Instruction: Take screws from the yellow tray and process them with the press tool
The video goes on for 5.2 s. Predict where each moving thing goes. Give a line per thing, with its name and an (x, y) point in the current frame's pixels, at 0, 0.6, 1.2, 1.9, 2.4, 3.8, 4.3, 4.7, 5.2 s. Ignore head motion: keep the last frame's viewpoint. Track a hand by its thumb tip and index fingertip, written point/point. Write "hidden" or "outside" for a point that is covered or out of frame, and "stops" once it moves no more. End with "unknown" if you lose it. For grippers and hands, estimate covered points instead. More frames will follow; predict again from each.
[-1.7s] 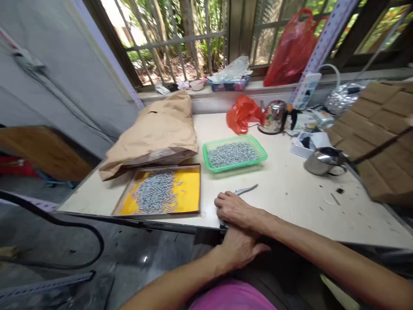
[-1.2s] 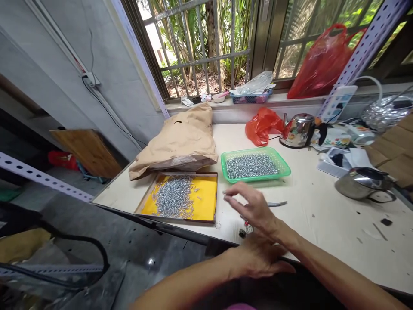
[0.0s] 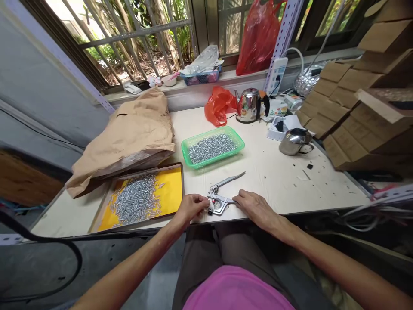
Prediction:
silver press pliers: (220, 197) (222, 196) (222, 199) (222, 199) (223, 199) (215, 201) (217, 187) (211, 201) (214, 202)
left hand: (213, 202)/(209, 205) (221, 203)/(210, 209) (222, 210)/(210, 217) (222, 210)/(211, 216) (214, 202)/(211, 207) (247, 223)/(245, 205) (250, 235)/(246, 212) (253, 241)/(247, 210) (166, 189)/(168, 189)
right hand: (240, 202)/(237, 205) (240, 201)/(238, 204) (237, 207)/(228, 179) (235, 206)/(230, 183) (236, 204)/(234, 190) (234, 184)/(234, 182) (205, 210)/(208, 212) (183, 175)/(178, 176) (221, 179)/(217, 175)

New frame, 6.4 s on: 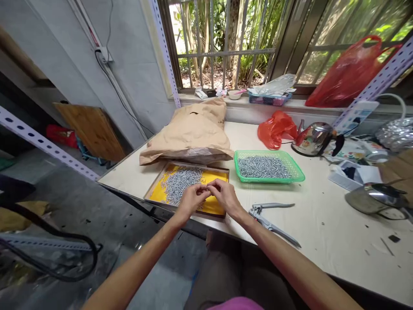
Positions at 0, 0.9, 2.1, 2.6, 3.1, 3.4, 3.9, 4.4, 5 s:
silver press pliers: (266, 220) (266, 220) (267, 216) (265, 219) (266, 219) (277, 221) (280, 222) (263, 220) (263, 212)
small silver screw: (206, 187) (204, 191) (258, 224) (258, 227) (254, 229) hidden hidden hidden hidden
left hand: (212, 192)/(211, 190) (207, 195)/(205, 193) (267, 227)/(254, 227) (267, 232)/(253, 232) (259, 226)/(251, 229) (274, 233)/(279, 212) (278, 226)/(273, 221) (296, 257)/(298, 241) (299, 287)/(298, 253)
right hand: (209, 187)/(207, 188) (218, 192)/(212, 187) (294, 237)/(285, 234) (278, 233)/(273, 200) (282, 233)/(280, 216) (283, 234)/(279, 214) (285, 228)/(285, 228) (290, 213)/(288, 212) (248, 230)/(250, 235)

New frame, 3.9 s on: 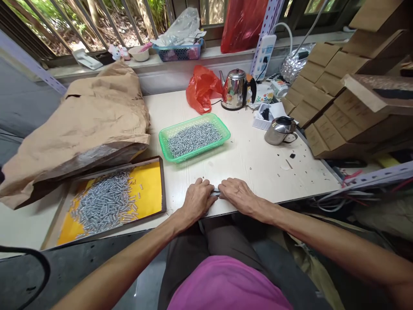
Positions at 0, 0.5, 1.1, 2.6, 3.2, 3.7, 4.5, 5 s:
silver press pliers: (216, 193) (201, 200) (197, 194) (199, 199) (197, 190) (195, 202) (201, 195) (202, 197)
left hand: (215, 197)/(212, 194) (230, 218)/(230, 203) (236, 240)/(232, 213) (232, 238)/(234, 219) (135, 196)/(140, 195) (143, 192)/(146, 193) (196, 204)/(187, 212) (201, 212)/(189, 218)
right hand: (221, 196)/(222, 195) (223, 179)/(223, 179) (189, 217)/(192, 221) (209, 178)/(205, 180) (181, 207)/(182, 209) (192, 170)/(186, 167) (220, 200)/(218, 202) (219, 207)/(208, 177)

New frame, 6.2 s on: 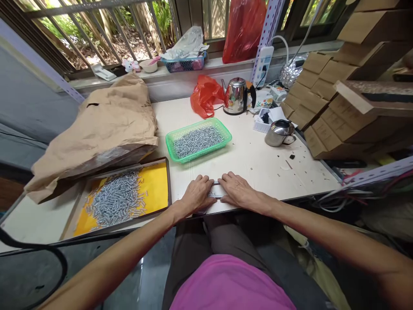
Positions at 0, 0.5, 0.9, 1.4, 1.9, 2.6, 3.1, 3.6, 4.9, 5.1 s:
silver press pliers: (216, 190) (214, 190) (200, 196) (200, 190) (201, 203) (201, 198) (201, 197) (202, 197) (210, 192) (213, 191)
left hand: (214, 199)/(213, 185) (213, 197)/(212, 185) (232, 220)/(229, 202) (234, 232)/(230, 206) (147, 194)/(143, 196) (188, 202)/(187, 207) (194, 207)/(188, 215) (197, 209)/(188, 215) (209, 203)/(211, 187) (212, 201)/(213, 183)
right hand: (223, 199)/(221, 185) (220, 197)/(219, 185) (217, 175)/(217, 173) (182, 214)/(185, 216) (188, 147)/(184, 144) (213, 204)/(212, 203) (214, 203)/(213, 202) (215, 203)/(214, 202) (216, 202)/(214, 187) (219, 205)/(214, 184)

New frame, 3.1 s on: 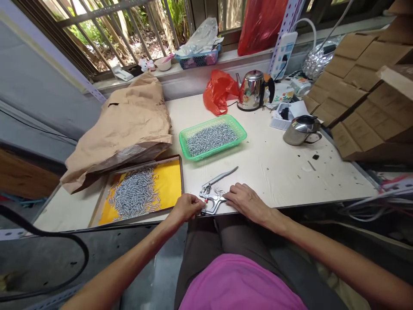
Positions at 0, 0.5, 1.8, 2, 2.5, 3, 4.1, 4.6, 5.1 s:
silver press pliers: (214, 195) (215, 195) (224, 191) (226, 190) (223, 189) (207, 194) (204, 201) (210, 201) (212, 197)
left hand: (206, 204)/(201, 212) (210, 207)/(201, 212) (222, 202)/(224, 186) (225, 200)/(226, 181) (224, 192)/(219, 190) (234, 210)/(235, 196) (240, 220)/(240, 203) (158, 205)/(162, 208) (166, 201)/(167, 203)
right hand: (227, 202)/(226, 200) (228, 202)/(227, 201) (229, 201)/(227, 186) (232, 204)/(228, 182) (227, 190)/(228, 189) (229, 176)/(229, 176) (174, 190)/(172, 192) (212, 166)/(206, 159) (229, 202)/(226, 198)

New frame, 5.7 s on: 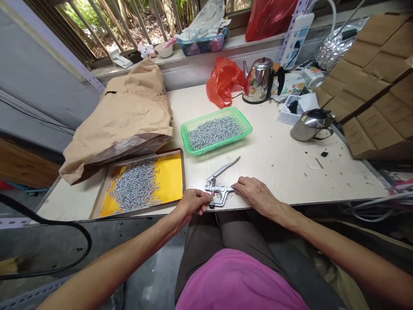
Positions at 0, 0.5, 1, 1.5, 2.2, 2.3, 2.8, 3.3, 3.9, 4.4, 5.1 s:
silver press pliers: (219, 188) (220, 188) (219, 188) (227, 185) (227, 183) (228, 178) (214, 190) (221, 185) (218, 197) (217, 190) (219, 189)
small silver screw: hidden hidden hidden hidden hidden hidden hidden hidden hidden (191, 191) (210, 200)
left hand: (216, 196)/(212, 201) (220, 200)/(210, 206) (218, 200)/(209, 206) (230, 193)/(231, 175) (231, 185)/(228, 179) (230, 188)/(230, 179) (249, 209)/(248, 193) (253, 223)/(249, 203) (156, 189)/(159, 194) (188, 190)/(191, 193) (211, 198)/(209, 205)
right hand: (238, 190)/(236, 192) (234, 196)/(229, 171) (234, 196)/(228, 171) (235, 192)/(230, 174) (234, 183)/(232, 176) (235, 186)/(232, 175) (219, 179)/(216, 178) (194, 196)/(195, 198) (220, 163)/(214, 157) (235, 195)/(232, 197) (236, 194)/(234, 196)

